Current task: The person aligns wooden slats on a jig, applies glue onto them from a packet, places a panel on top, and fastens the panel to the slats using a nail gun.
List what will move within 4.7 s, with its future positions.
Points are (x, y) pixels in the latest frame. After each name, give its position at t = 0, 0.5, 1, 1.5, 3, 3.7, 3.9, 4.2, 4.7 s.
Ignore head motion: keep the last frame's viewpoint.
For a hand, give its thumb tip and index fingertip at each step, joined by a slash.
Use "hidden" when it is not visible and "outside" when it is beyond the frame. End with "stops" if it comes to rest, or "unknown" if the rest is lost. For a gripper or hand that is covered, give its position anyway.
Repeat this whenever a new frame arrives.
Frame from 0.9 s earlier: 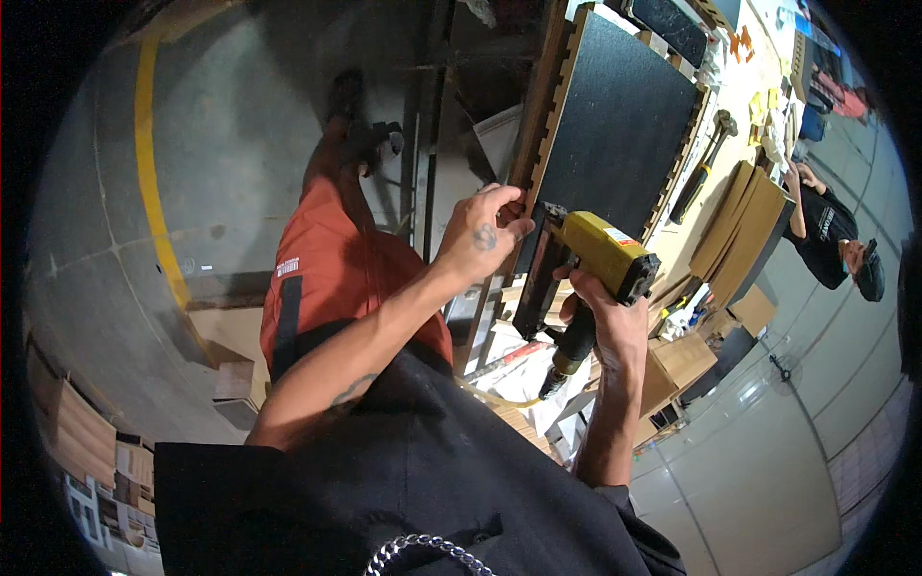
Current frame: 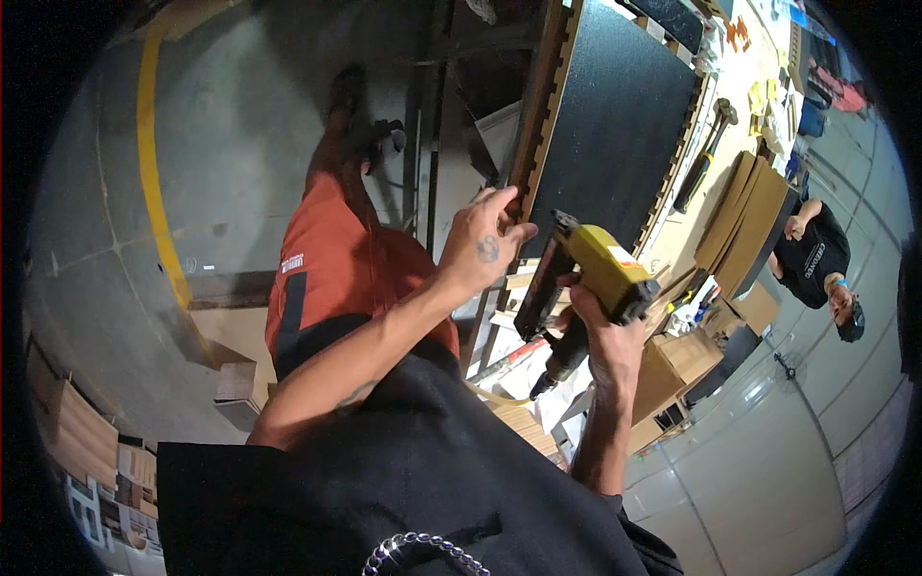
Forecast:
yellow nail gun: (594, 276) (566, 287) (568, 288) (574, 288) (554, 356) (542, 381) stops
black rectangular panel: (617, 127) (617, 127) (617, 127) (617, 127) (617, 127) (617, 127) (641, 157) (631, 147) (613, 159)
left hand: (536, 230)/(519, 192) (522, 241)/(510, 220) (522, 243)/(513, 220) (523, 244)/(514, 221) (485, 267)/(487, 244) outside outside outside outside
right hand: (568, 285)/(582, 252) (547, 300)/(569, 256) (546, 298)/(563, 264) (552, 300)/(562, 273) (537, 364)/(565, 339) (523, 332)/(515, 329) (499, 268)/(467, 250) (502, 261)/(471, 243) (502, 273)/(468, 249)

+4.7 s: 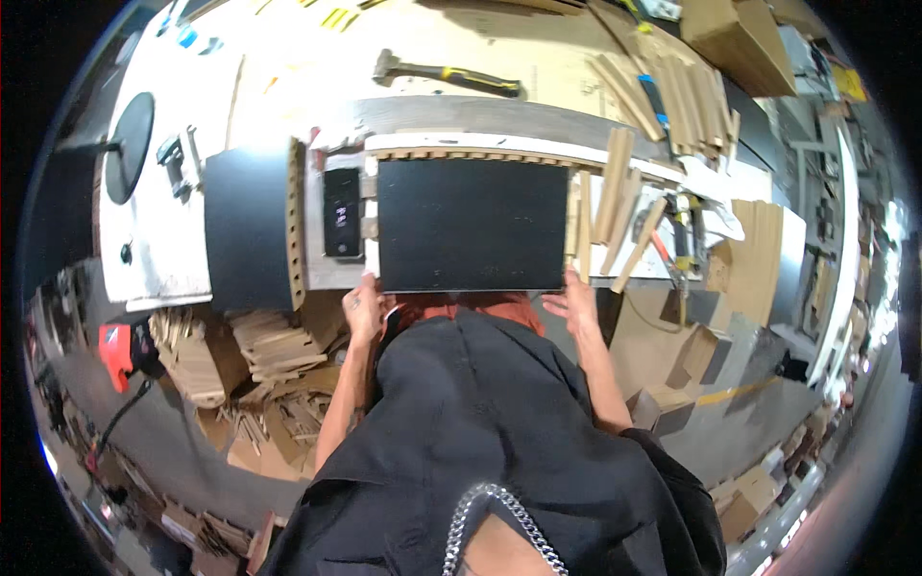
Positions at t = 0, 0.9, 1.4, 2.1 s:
yellow nail gun: (683, 238) (719, 209) (558, 212) (505, 235)
left hand: (366, 275)/(381, 294) (450, 293)/(453, 275) (473, 275)/(452, 265) (457, 274)/(428, 276)
right hand: (571, 266)/(555, 278) (723, 200)/(725, 204) (562, 248)/(565, 237) (501, 273)/(507, 250)

